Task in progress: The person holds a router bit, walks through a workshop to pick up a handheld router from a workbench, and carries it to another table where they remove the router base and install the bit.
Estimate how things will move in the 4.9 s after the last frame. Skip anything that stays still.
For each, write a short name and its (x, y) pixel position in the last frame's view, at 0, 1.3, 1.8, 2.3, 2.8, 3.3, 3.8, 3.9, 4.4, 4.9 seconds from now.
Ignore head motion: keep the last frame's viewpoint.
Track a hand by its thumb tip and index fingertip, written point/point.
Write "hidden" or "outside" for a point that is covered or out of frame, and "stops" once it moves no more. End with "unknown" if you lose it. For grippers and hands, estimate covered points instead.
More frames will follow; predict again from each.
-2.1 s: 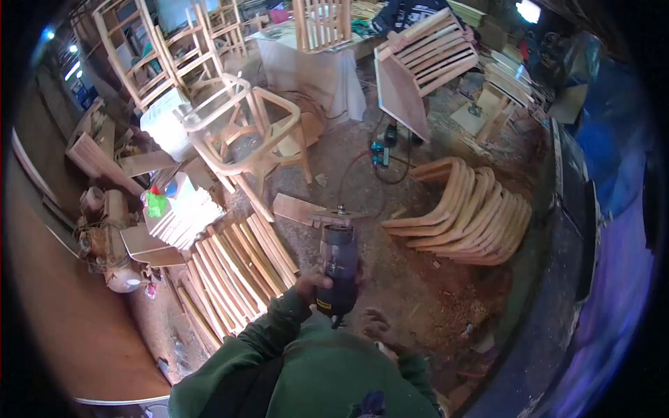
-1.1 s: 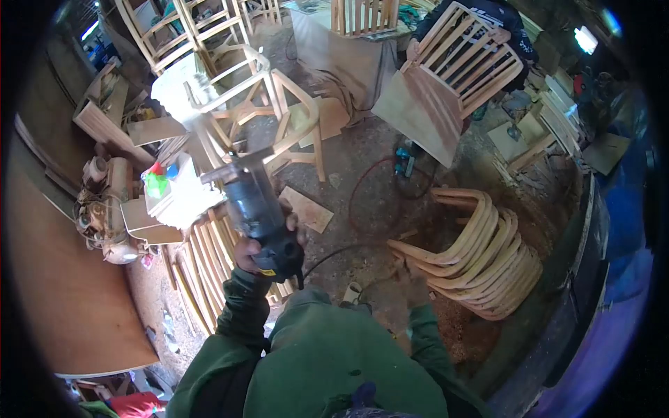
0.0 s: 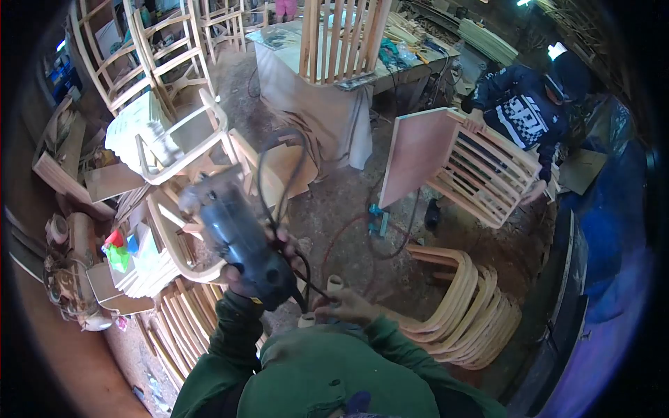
grey corded trim router: (249, 251) (248, 84) (235, 67) (245, 32) (262, 9) (241, 18) (225, 15) (225, 14) (229, 8) (227, 6)
clear router base with wooden plate: (214, 196) (225, 68) (216, 59) (234, 26) (257, 1) (239, 12) (222, 12) (221, 11) (224, 4) (223, 1)
left hand: (228, 279)/(268, 233) (245, 87)/(251, 80) (235, 66)/(238, 68) (245, 31)/(249, 33) (258, 7)/(267, 11) (236, 16)/(247, 18) (221, 14)/(231, 16) (221, 13)/(230, 15) (225, 7)/(233, 9) (224, 4)/(230, 7)
right hand: (320, 307)/(320, 303) (319, 86)/(321, 94) (284, 63)/(284, 69) (272, 38)/(273, 45) (279, 32)/(277, 38) (258, 20)/(257, 25) (241, 5)/(235, 9) (242, 4)/(236, 8) (245, 3)/(240, 7) (252, 20)/(256, 22)

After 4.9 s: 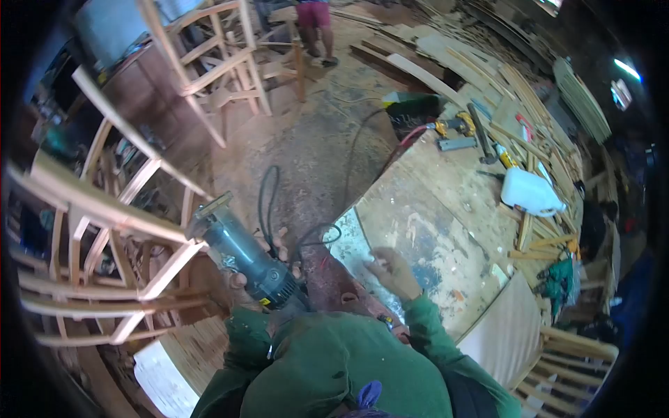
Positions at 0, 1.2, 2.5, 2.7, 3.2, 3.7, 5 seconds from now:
grey corded trim router: (254, 265) (263, 97) (327, 43) (341, 41) (381, 38) (397, 36) (352, 26)
clear router base with wooden plate: (213, 220) (260, 68) (334, 28) (348, 26) (387, 24) (405, 25) (350, 14)
left hand: (239, 281)/(265, 247) (254, 100)/(277, 95) (320, 39)/(336, 49) (334, 36)/(350, 46) (375, 32)/(387, 44) (392, 31)/(404, 43) (350, 22)/(359, 29)
right hand: (367, 266)/(373, 254) (366, 232)/(387, 228) (350, 119)/(362, 132) (363, 117)/(373, 129) (420, 81)/(429, 84) (432, 39)/(447, 42) (382, 48)/(384, 48)

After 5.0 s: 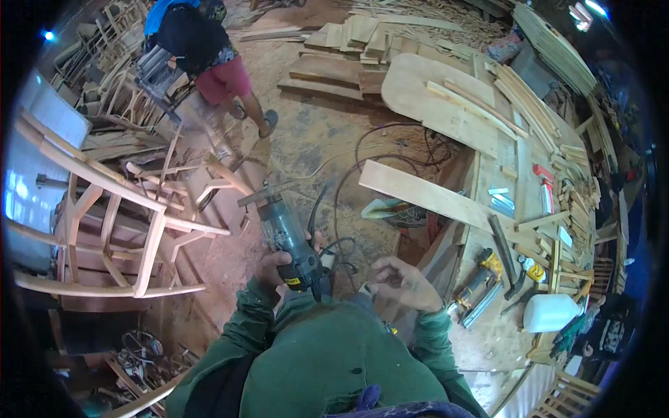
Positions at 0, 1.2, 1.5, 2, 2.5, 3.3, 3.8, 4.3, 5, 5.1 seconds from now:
grey corded trim router: (293, 251) (280, 80) (288, 65) (277, 21) outside outside outside outside outside outside
clear router base with wooden plate: (271, 205) (289, 51) (290, 40) (272, 5) outside outside outside outside outside outside
metal router bit: (266, 185) (292, 40) (292, 30) hidden hidden hidden hidden outside outside outside
left hand: (287, 258)/(307, 234) (272, 85)/(303, 78) (282, 68)/(306, 65) (268, 22)/(290, 20) outside outside outside outside outside outside
right hand: (374, 291)/(375, 269) (331, 152)/(335, 145) (334, 158)/(342, 155) (352, 111)/(364, 113) (361, 88)/(369, 88) (386, 32)/(388, 36) (383, 0)/(389, 6) outside (495, 5)/(496, 10) (500, 8)/(502, 13)

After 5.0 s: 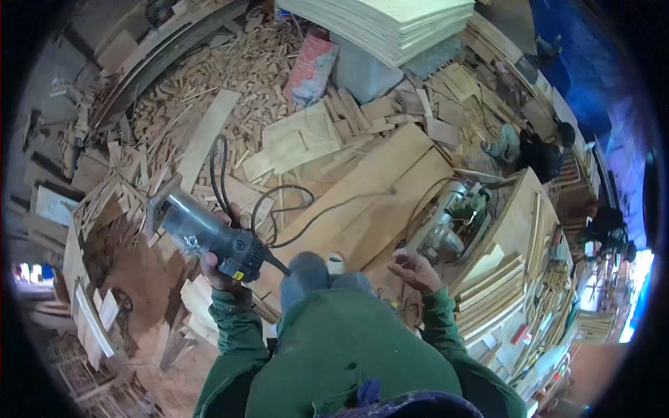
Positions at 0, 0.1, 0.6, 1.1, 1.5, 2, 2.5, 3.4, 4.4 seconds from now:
grey corded trim router: (217, 240) (234, 200) (355, 51) (384, 20) (374, 13) outside outside (392, 5) (395, 1)
clear router base with wooden plate: (169, 211) (188, 165) (326, 22) outside outside outside outside (402, 1) outside
orange cordless drill: hidden hidden outside outside outside outside outside (418, 1) (442, 3)
metal router bit: (178, 238) (197, 187) (318, 10) outside outside outside hidden hidden hidden
left hand: (210, 255)/(227, 215) (225, 213)/(245, 177) (354, 51)/(357, 45) (395, 22)/(380, 17) (389, 15)/(370, 10) (396, 0)/outside (397, 4)/outside (399, 11)/(384, 1) (401, 10)/outside
right hand: (389, 267)/(391, 259) (399, 251)/(402, 243) (454, 189)/(457, 188) (465, 66)/(464, 63) (428, 26)/(426, 19) outside outside (427, 4)/outside (444, 10)/(438, 2)

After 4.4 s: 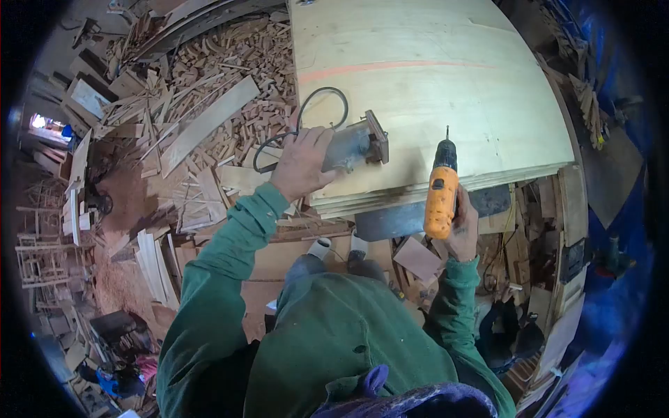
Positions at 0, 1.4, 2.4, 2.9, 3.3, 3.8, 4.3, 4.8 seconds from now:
grey corded trim router: (332, 149) (351, 144) (356, 143) (357, 143) (356, 145) (359, 142) (340, 150) (340, 150)
clear router base with wooden plate: (369, 139) (382, 123) stops
orange cordless drill: (442, 199) (435, 238) (422, 232) (418, 232) (418, 232) (410, 229) (452, 202) (473, 153)
small dark screw: hidden (374, 160) (371, 160) (370, 160) (373, 161) (399, 165) hidden hidden
left hand: (331, 174)/(332, 132) (359, 166)/(356, 120) (354, 165)/(361, 117) (354, 164)/(362, 116) (356, 163)/(361, 118) (352, 164)/(364, 112) (394, 182)/(406, 159) (399, 187)/(393, 184)
right hand: (431, 213)/(448, 181) (409, 248)/(416, 230) (404, 238)/(397, 230) (401, 236)/(392, 223) (400, 236)/(390, 233) (391, 229)/(380, 228) (428, 200)/(428, 190) (449, 162)/(460, 148)

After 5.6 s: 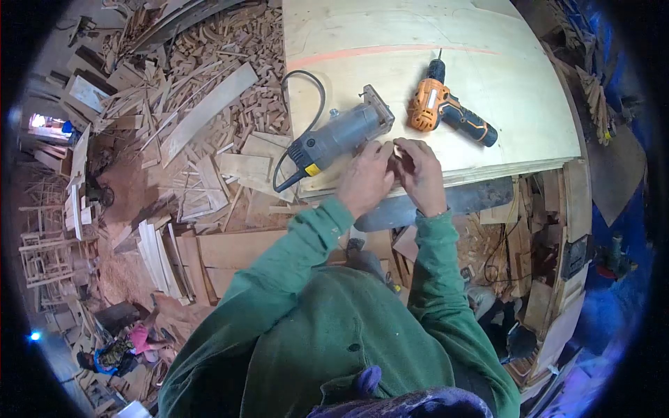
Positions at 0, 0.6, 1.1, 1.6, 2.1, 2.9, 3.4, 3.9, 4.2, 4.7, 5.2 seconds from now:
grey corded trim router: (327, 141) (333, 135) (323, 169) (295, 184) (268, 220) (264, 239) (255, 254) (256, 256) (257, 256) (261, 256) (282, 243)
clear router base with wooden plate: (372, 114) (364, 111) (411, 73) (393, 86) (379, 89) (363, 103) stops
metal router bit: hidden hidden (352, 137) (316, 132) (267, 150) (274, 173) (249, 205) (244, 213) (245, 215) (247, 219) (290, 215)
left hand: (392, 173)/(392, 151) (336, 160)/(318, 129) (318, 199)/(298, 154) (301, 216)/(293, 167) (266, 253)/(287, 203) (252, 271)/(288, 225) (240, 285)/(279, 242) (241, 284)/(280, 246) (241, 285)/(281, 248) (243, 288)/(286, 248) (277, 282)/(300, 226)
right hand: (398, 159)/(399, 145) (385, 133)/(400, 120) (419, 60)/(413, 54) (376, 73)/(404, 67) (372, 89)/(402, 78) (268, 200)/(250, 190) (254, 221)/(241, 203) (246, 214)/(237, 199) (246, 215)/(240, 200) (247, 213)/(242, 199) (296, 213)/(287, 195)

